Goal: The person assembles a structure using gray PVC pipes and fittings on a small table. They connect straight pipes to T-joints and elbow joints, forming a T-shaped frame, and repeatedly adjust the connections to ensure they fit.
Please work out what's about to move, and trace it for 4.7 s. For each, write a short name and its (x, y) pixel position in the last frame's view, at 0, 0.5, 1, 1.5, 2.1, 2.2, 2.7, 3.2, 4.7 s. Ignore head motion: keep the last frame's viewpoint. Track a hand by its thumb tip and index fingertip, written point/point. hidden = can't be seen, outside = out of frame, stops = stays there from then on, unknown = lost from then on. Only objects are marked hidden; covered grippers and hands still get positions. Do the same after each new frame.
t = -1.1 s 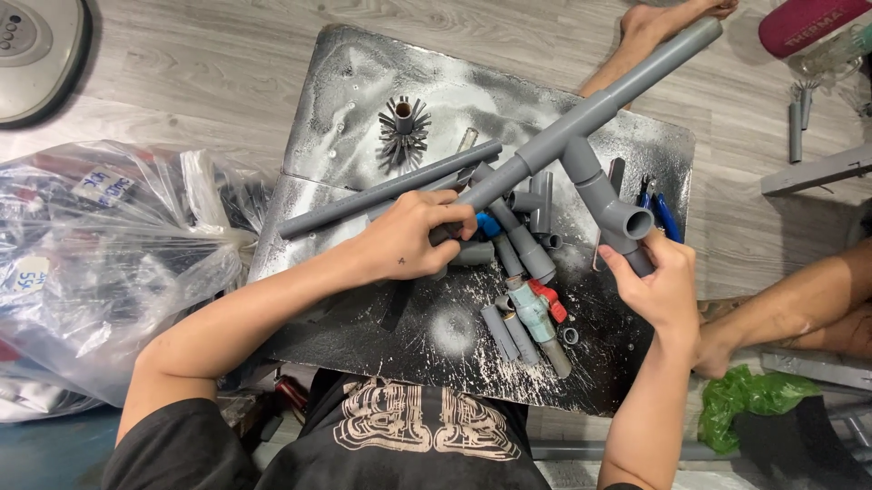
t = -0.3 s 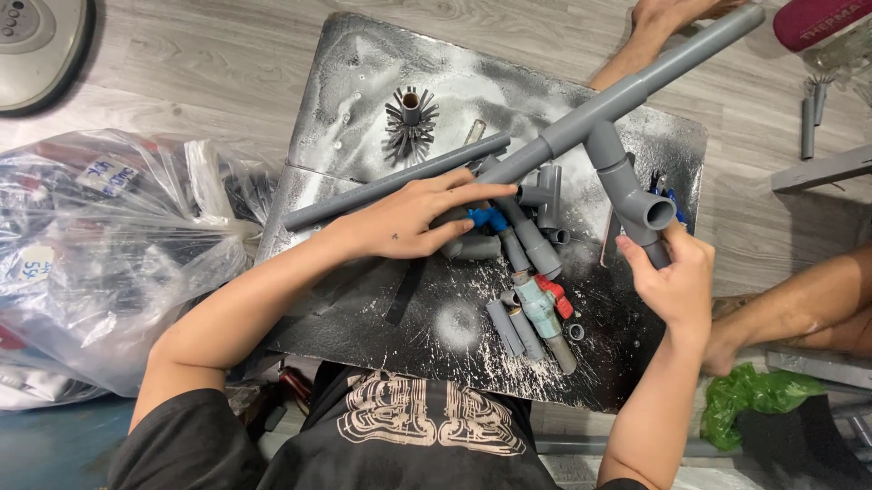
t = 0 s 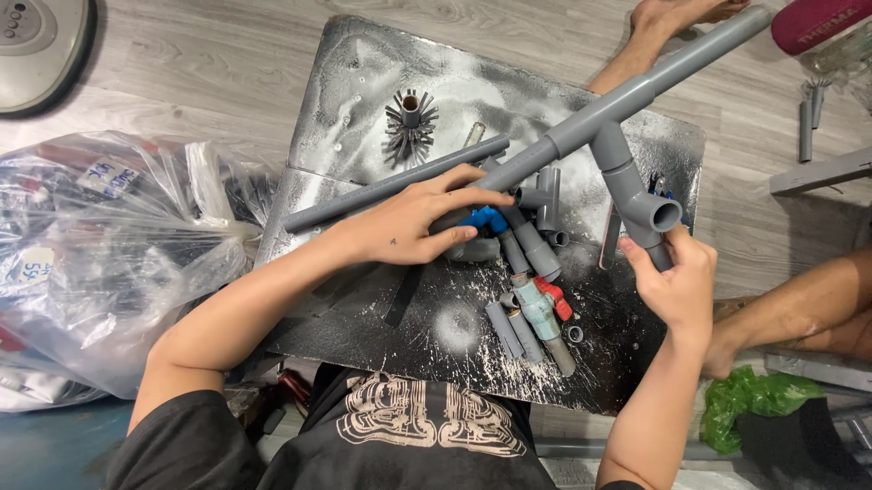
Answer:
gray PVC pipe assembly with T-joints: (597, 120) (586, 124) (586, 123) (585, 121) (584, 121) (584, 121) (582, 124) (587, 120) (643, 99)
left hand: (468, 231)/(506, 201) (471, 211)/(485, 217) (470, 212)/(488, 212) (468, 209)/(487, 210) (469, 209)/(482, 209) (471, 208)/(482, 209) (476, 205)/(483, 209) (475, 204)/(488, 208) (469, 209)/(487, 129)
right hand: (628, 244)/(642, 223) (615, 241)/(628, 220) (613, 242)/(625, 217) (612, 242)/(624, 218) (612, 240)/(627, 222) (614, 239)/(627, 221) (610, 241)/(623, 219) (612, 242)/(628, 217) (649, 238)/(660, 228)

